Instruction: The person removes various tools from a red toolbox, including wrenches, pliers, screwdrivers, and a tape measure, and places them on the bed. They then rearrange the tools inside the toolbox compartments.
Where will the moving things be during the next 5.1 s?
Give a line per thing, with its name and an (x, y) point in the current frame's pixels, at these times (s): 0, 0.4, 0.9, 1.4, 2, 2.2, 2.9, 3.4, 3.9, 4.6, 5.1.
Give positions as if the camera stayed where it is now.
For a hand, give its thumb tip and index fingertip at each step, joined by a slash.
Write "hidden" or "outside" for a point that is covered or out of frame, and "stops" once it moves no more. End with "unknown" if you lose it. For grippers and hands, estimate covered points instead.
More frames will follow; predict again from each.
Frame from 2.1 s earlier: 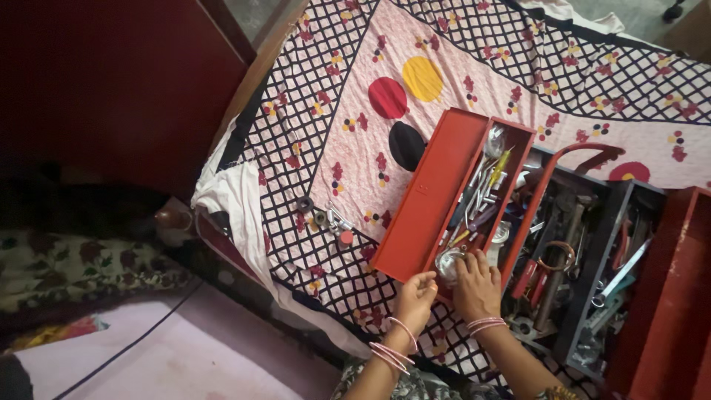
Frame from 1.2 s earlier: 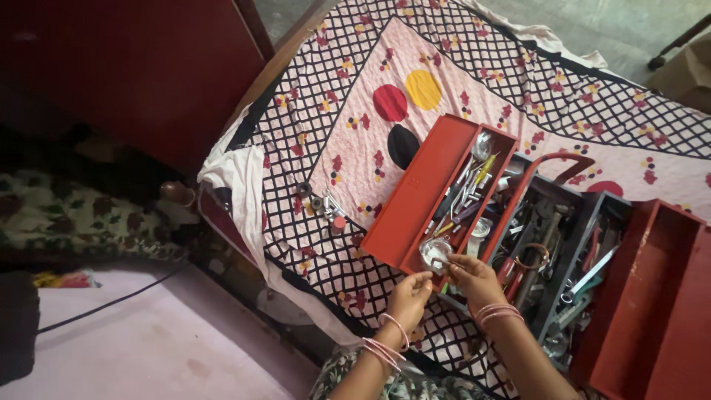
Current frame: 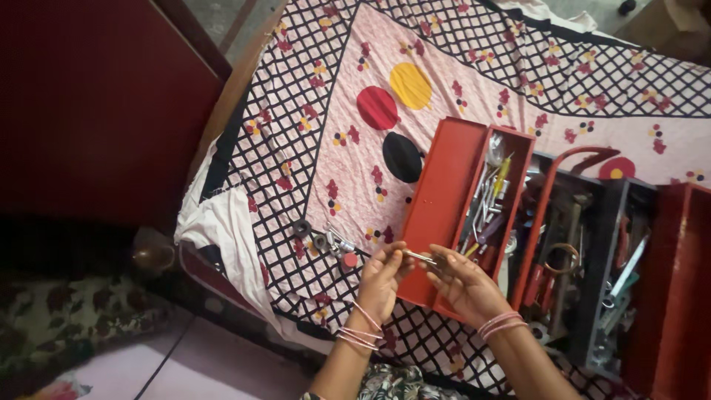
thin metal pin: (419, 257) (368, 237) (307, 236) hidden hidden hidden hidden hidden hidden hidden hidden
small flat metal piece: (440, 264) (396, 253) (365, 251) (356, 258) (329, 226) stops
round clear plastic container: (464, 281) (464, 281) (464, 281) (464, 281) (464, 281) (464, 281) (460, 282) (460, 278) (460, 282) (434, 268) (387, 245)
left hand: (397, 254)/(402, 246) (352, 240)/(354, 236) (308, 242)/(308, 239) (331, 251)/(325, 245) (298, 249)/(302, 244) (313, 248)/(316, 244) (439, 270)/(444, 263) (440, 286)/(443, 276) (444, 287)/(442, 272) (416, 269)/(422, 261) (365, 244)/(370, 235)
right hand: (452, 254)/(433, 248) (401, 239)/(387, 237) (376, 244)/(365, 247) (355, 242)/(345, 245) (340, 252)/(340, 249) (375, 259)/(367, 253) (473, 269)/(470, 259) (469, 288)/(469, 284) (479, 286)/(475, 282) (457, 281)/(450, 265) (397, 254)/(395, 239)

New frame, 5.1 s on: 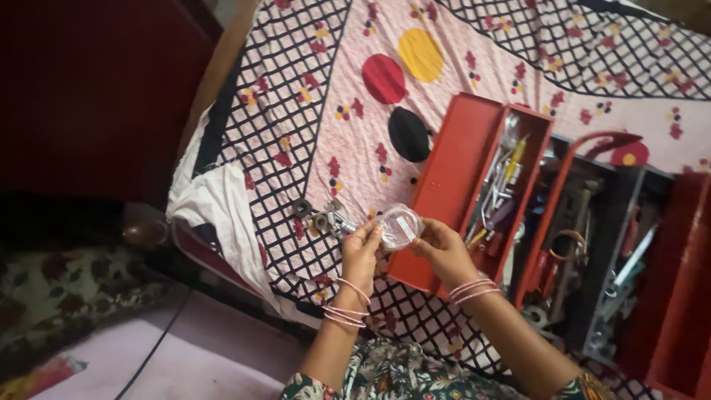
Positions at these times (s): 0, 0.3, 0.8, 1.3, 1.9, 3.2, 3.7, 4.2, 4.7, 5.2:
round clear plastic container: (398, 228) (362, 218) (329, 193) stops
small blue box: hidden hidden (476, 284) (476, 284) (474, 270) (440, 241) (390, 228) (317, 224) stops
left hand: (378, 229)/(384, 219) (338, 215)/(341, 204) (309, 219)/(297, 208) (436, 263)/(439, 248) (456, 279)/(457, 262) (430, 245)/(428, 229) (378, 232)/(378, 221) (318, 246)/(303, 234) (444, 249)/(452, 246) (458, 259)/(461, 254)
right hand: (412, 241)/(410, 224) (370, 228)/(368, 214) (363, 250)/(361, 230) (496, 278)/(496, 262) (479, 289)/(483, 259) (463, 255)/(453, 239) (403, 245)/(396, 225) (373, 254)/(369, 236) (470, 250)/(469, 240) (474, 254)/(473, 251)

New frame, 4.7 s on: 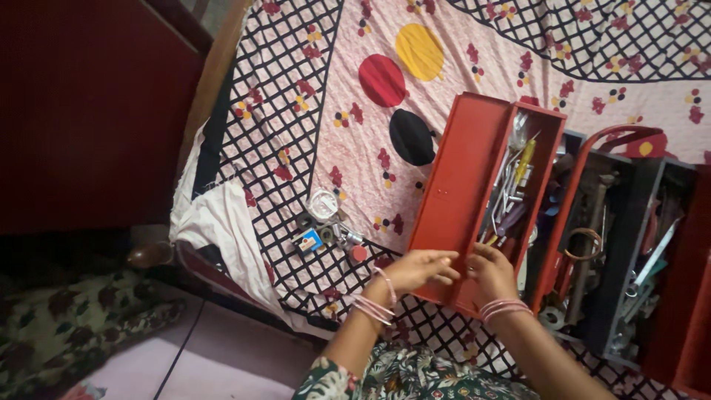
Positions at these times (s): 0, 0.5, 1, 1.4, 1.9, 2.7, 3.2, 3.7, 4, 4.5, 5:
purple and yellow screwdriver: (503, 228) (503, 228) (504, 232) (508, 230) (509, 236) (522, 257) (501, 277) (466, 276) (446, 271) (431, 271) (340, 245)
left hand: (447, 262)/(454, 255) (461, 269)/(464, 263) (469, 273)/(474, 264) (477, 272)/(481, 262) (479, 278)/(483, 266) (473, 288)/(479, 287) (438, 280)/(442, 271) (453, 290)/(435, 262) (453, 299)/(457, 291) (429, 299)/(429, 277) (337, 274)/(340, 256)
right hand: (473, 257)/(472, 246) (477, 259)/(477, 255) (479, 254)/(478, 258) (487, 252)/(478, 255) (488, 264)/(480, 260) (493, 280)/(486, 273) (522, 279)/(518, 278) (484, 292)/(484, 285) (474, 299)/(464, 289) (434, 311)/(428, 289) (340, 274)/(339, 260)

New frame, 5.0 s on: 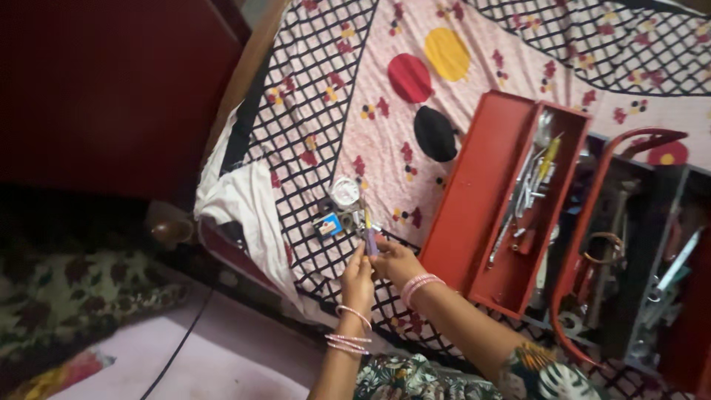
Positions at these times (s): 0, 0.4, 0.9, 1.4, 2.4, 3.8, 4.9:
red-handled screwdriver: (529, 237) (529, 237) (529, 237) (534, 217) (542, 238) (477, 271) (346, 254)
left hand: (367, 256)/(370, 240) (354, 253)/(350, 240) (446, 267)/(448, 252) (492, 266)/(492, 252) (521, 268)/(526, 263) (475, 301)/(470, 288) (354, 263)/(344, 245)
right hand: (370, 257)/(368, 246) (366, 264)/(365, 247) (495, 262)/(493, 252) (527, 242)/(533, 227) (542, 248)/(545, 245) (482, 304)/(478, 281) (360, 282)/(357, 253)

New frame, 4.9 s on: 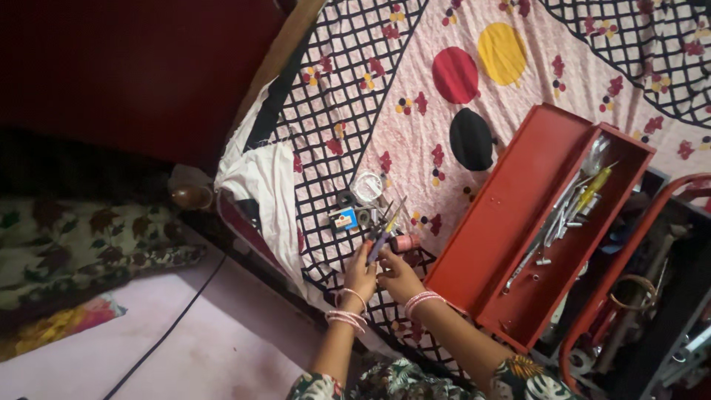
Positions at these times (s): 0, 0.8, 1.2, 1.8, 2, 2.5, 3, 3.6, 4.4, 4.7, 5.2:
silver ring wrench: (524, 261) (524, 261) (533, 256) (556, 268) (546, 268) (499, 258) (405, 236) (384, 225) (392, 227) stops
small metal socket: (543, 262) (543, 262) (543, 262) hidden hidden hidden hidden hidden hidden (510, 263) (517, 269)
left hand: (374, 258)/(367, 238) (510, 295)/(513, 279) (512, 304)/(514, 286) (547, 304)/(560, 309) (551, 306)/(565, 307) (517, 292)/(529, 285) (409, 269)/(414, 263) (375, 256)/(368, 241) (516, 275)/(520, 261) (510, 283)/(514, 268) (508, 281)/(509, 267)
right hand: (377, 279)/(379, 247) (515, 296)/(522, 286) (509, 291)/(516, 287) (560, 309)/(560, 311) (546, 335)/(557, 318) (512, 327)/(498, 305) (406, 285)/(402, 269) (398, 280)/(392, 254) (507, 283)/(516, 262) (512, 269)/(516, 260) (516, 271)/(528, 264)

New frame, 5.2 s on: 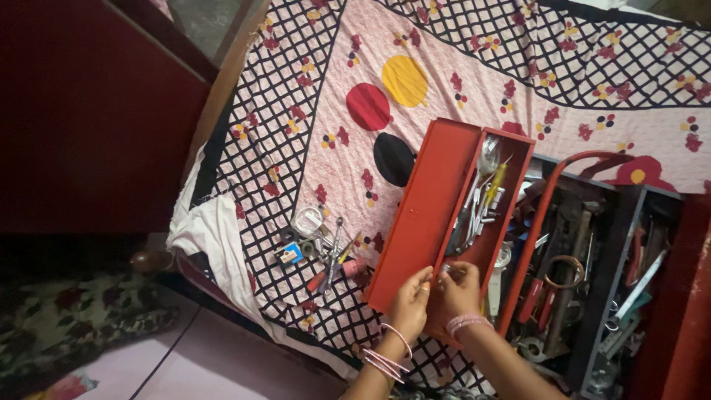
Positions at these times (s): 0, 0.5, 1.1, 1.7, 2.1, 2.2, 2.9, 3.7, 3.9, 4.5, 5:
small metal socket: (446, 269) (410, 276) (322, 274) hidden hidden hidden hidden hidden hidden hidden hidden
small metal bolt: (459, 277) (459, 277) (459, 277) (459, 277) (453, 282) (451, 283) (439, 292) (403, 303) (372, 300) hidden hidden
left hand: (428, 283)/(430, 269) (402, 281)/(409, 266) (334, 278)/(328, 268) (325, 277)/(318, 266) (389, 272)/(397, 261) (409, 273)/(416, 261) (427, 301)/(430, 286) (397, 310)/(396, 301) (368, 305)/(370, 293) (310, 286)/(304, 274) (356, 296)/(355, 278)
right hand: (442, 271)/(453, 262) (412, 284)/(415, 265) (330, 288)/(322, 272) (339, 287)/(330, 275) (427, 274)/(425, 265) (451, 281)/(442, 267) (441, 297)/(435, 286) (406, 314)/(401, 303) (379, 321)/(372, 302) (331, 326)/(321, 304) (384, 311)/(375, 299)

